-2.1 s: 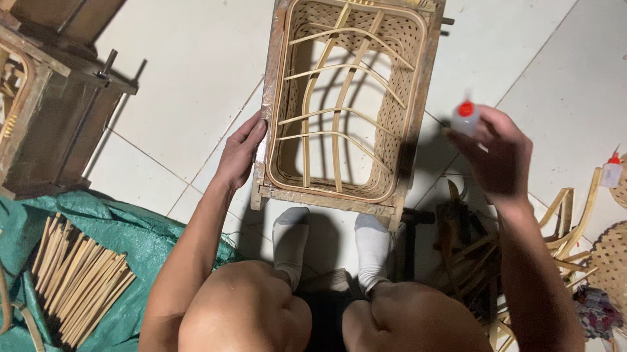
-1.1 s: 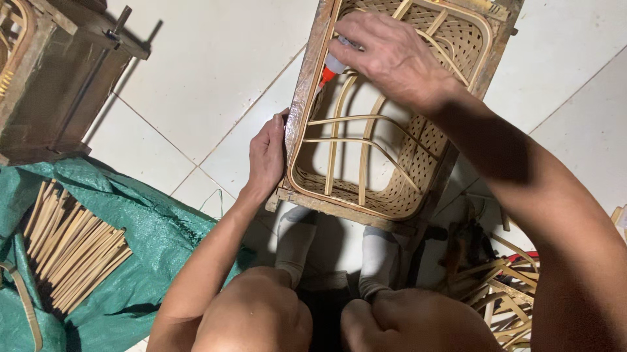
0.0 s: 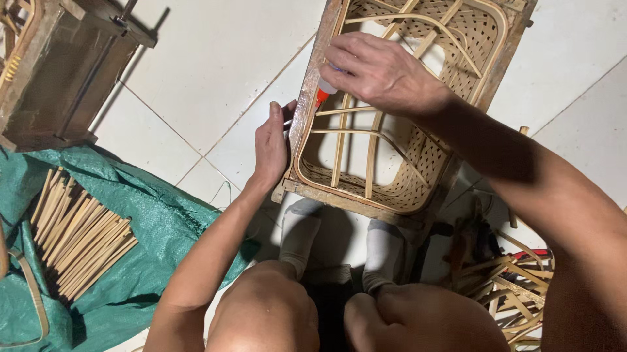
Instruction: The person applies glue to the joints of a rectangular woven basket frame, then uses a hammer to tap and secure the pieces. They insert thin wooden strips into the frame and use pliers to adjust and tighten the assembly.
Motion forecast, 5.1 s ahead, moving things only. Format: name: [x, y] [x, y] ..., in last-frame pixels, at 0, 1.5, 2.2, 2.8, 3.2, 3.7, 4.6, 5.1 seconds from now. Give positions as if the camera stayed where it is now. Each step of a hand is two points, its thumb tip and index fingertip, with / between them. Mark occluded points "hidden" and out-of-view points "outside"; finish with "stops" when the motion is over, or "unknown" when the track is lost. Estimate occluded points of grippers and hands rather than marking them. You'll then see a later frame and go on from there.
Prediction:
small glue bottle with red cap: [328, 84] [479, 164] [487, 134] [496, 108] [550, 41] [548, 25] [543, 20] [561, 119]
wooden mold with woven basket: [400, 103] [389, 92] [385, 89] [384, 97] [390, 103] [391, 99] [390, 101] [381, 96]
left hand: [273, 106]/[295, 103] [295, 99]/[304, 97] [293, 97]/[300, 95] [291, 102]/[301, 101] [293, 103]/[304, 100] [292, 101]/[303, 99] [293, 102]/[302, 99] [268, 76]/[289, 91]
right hand: [342, 69]/[326, 60] [458, 160]/[446, 167] [469, 130]/[458, 141] [481, 104]/[468, 118] [522, 52]/[539, 35] [530, 39]/[552, 17] [538, 35]/[549, 15] [536, 117]/[547, 120]

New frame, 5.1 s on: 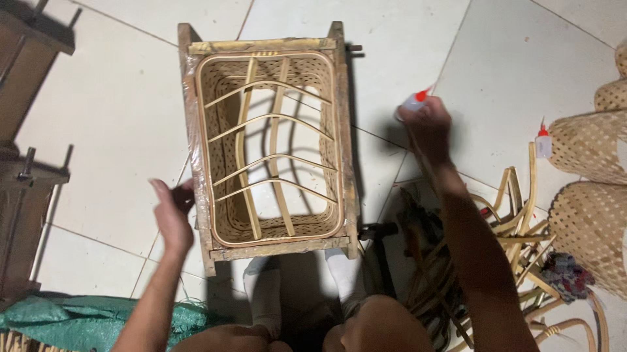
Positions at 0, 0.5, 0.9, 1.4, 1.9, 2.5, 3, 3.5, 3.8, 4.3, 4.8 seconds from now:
small glue bottle with red cap: [412, 105] [393, 113] [399, 103] stops
wooden mold with woven basket: [270, 149] [276, 160] [280, 162] [277, 113] [257, 128] [260, 137] [244, 137] [273, 132] [276, 127] [264, 130] [267, 129]
left hand: [155, 180]/[193, 179] [184, 79]/[215, 93] [193, 64]/[224, 78] [35, 35]/[92, 22] [171, 234]/[164, 202] [249, 246]/[236, 253] [190, 261]/[156, 246] [304, 243]/[296, 206] [303, 236]/[293, 206] [307, 241]/[298, 208] [320, 234]/[313, 205]
right hand: [401, 109]/[412, 108] [383, 126]/[393, 124] [354, 70]/[340, 81] [416, 14]/[365, 1] [346, 208]/[359, 176] [329, 237]/[331, 231] [390, 290]/[388, 284] [417, 278]/[416, 266] [470, 283]/[478, 277] [474, 282]/[483, 279] [467, 284]/[466, 280]

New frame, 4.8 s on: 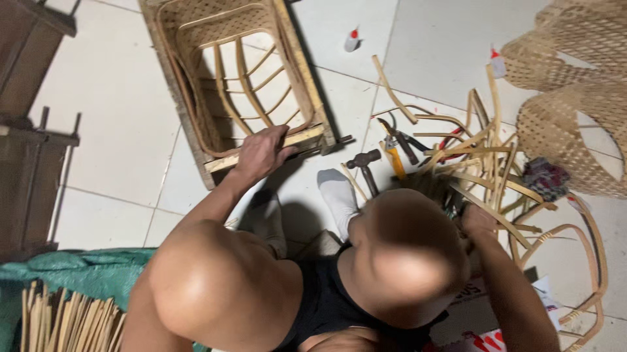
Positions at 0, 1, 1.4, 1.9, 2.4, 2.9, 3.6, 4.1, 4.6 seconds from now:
wooden mold with woven basket: [238, 78] [245, 89] [245, 90] [234, 88] [236, 92] [236, 94] [233, 94] [228, 91] [217, 92]
dark-bladed knife with long wooden handle: hidden hidden [434, 167] [358, 155] [358, 156] [373, 148] [361, 124] [367, 144] [309, 136]
left hand: [295, 150]/[285, 126] [298, 154]/[287, 135] [298, 159]/[290, 137] [298, 152]/[289, 123] [302, 156]/[295, 128] [303, 156]/[296, 129] [303, 155]/[295, 131] [302, 157]/[295, 133] [198, 154]/[187, 142]
right hand: [461, 207]/[460, 205] [471, 206]/[477, 204] [414, 170]/[413, 151] [320, 156]/[314, 142] [328, 159]/[312, 138] [341, 131]/[342, 144] [327, 122]/[339, 132] [331, 133]/[339, 143] [278, 145]/[261, 125]

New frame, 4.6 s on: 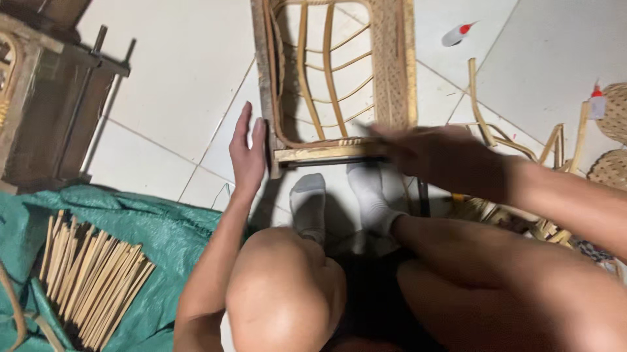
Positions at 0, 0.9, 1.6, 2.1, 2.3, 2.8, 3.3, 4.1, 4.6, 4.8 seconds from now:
wooden mold with woven basket: [335, 70] [329, 70] [332, 69] [330, 70] [330, 71] [332, 66] [332, 56] [330, 56] [334, 72] [338, 67]
dark-bladed knife with long wooden handle: [426, 161] [351, 197] [381, 153] [300, 32] [291, 30] [244, 44] [224, 35] outside outside outside
left hand: [271, 124]/[260, 104] [288, 138]/[262, 116] [292, 135]/[263, 114] [295, 124]/[258, 102] [294, 124]/[258, 102] [294, 123]/[259, 101] [285, 124]/[259, 102] [286, 118]/[264, 104] [282, 85]/[258, 73] [282, 89]/[263, 75]
right hand: [385, 158]/[368, 125] [307, 180]/[308, 157] [340, 151]/[316, 133] [313, 63]/[314, 50] [309, 58]/[308, 42] [256, 59]/[264, 55] [246, 45]/[244, 39] outside outside outside

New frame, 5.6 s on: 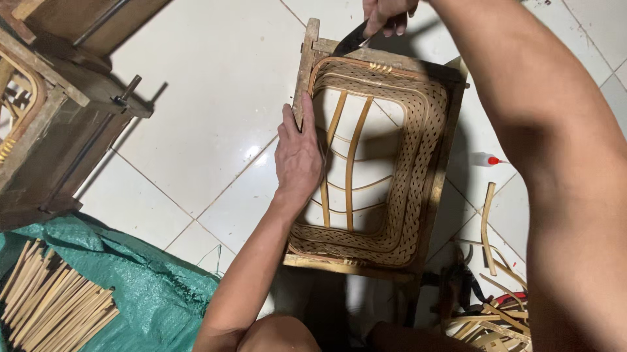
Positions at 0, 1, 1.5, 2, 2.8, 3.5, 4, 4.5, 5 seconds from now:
wooden mold with woven basket: [370, 159] [363, 155] [361, 154] [363, 157] [362, 153] [352, 161] [360, 160] [348, 163] [339, 164]
dark-bladed knife with long wooden handle: [384, 15] [382, 18] [361, 13] [346, 18] [350, 10] [297, 38] [411, 72] [529, 106] [457, 62]
left hand: [304, 144]/[299, 92] [321, 133]/[305, 97] [319, 136]/[307, 98] [317, 136]/[306, 98] [315, 139]/[309, 103] [311, 139]/[275, 114] [311, 132]/[284, 109] [412, 95]/[400, 32] [411, 94]/[374, 65]
right hand: [370, 38]/[370, 39] [369, 29]/[358, 29] [360, 30]/[363, 29] [348, 47]/[372, 38] [356, 28]/[356, 23] [329, 39]/[336, 34] unknown

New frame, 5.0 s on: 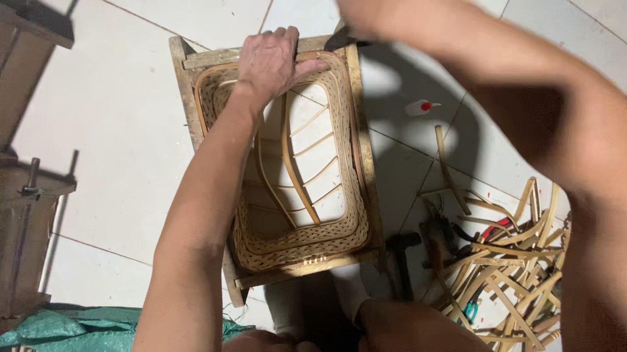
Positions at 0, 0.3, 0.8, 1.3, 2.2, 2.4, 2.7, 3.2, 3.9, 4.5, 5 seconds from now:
wooden mold with woven basket: [282, 161] [281, 158] [279, 154] [287, 138] [281, 134] [277, 148] [282, 159] [286, 156] [294, 141] [290, 144] [295, 131]
dark-bladed knife with long wooden handle: [358, 24] [365, 12] [411, 39] [423, 131] [421, 132] [457, 207] [446, 288] [447, 263] hidden hidden hidden
left hand: [327, 70]/[284, 51] [327, 71]/[285, 50] [328, 64]/[297, 20] [366, 144]/[350, 121] [378, 164]/[345, 119] [381, 176]/[341, 132] [332, 274]/[327, 233] [327, 267]/[322, 240] [223, 148]/[204, 145] [247, 158]/[174, 142] [169, 273]/[152, 264]
right hand: [345, 24]/[353, 33] [356, 36]/[366, 47] [381, 44]/[390, 41] [396, 102]/[390, 106] [386, 99]/[386, 109] [432, 186]/[421, 178] [428, 261]/[431, 241] [438, 237]/[458, 221] [350, 144]/[360, 136] [349, 138]/[365, 135] [385, 158]/[374, 140]

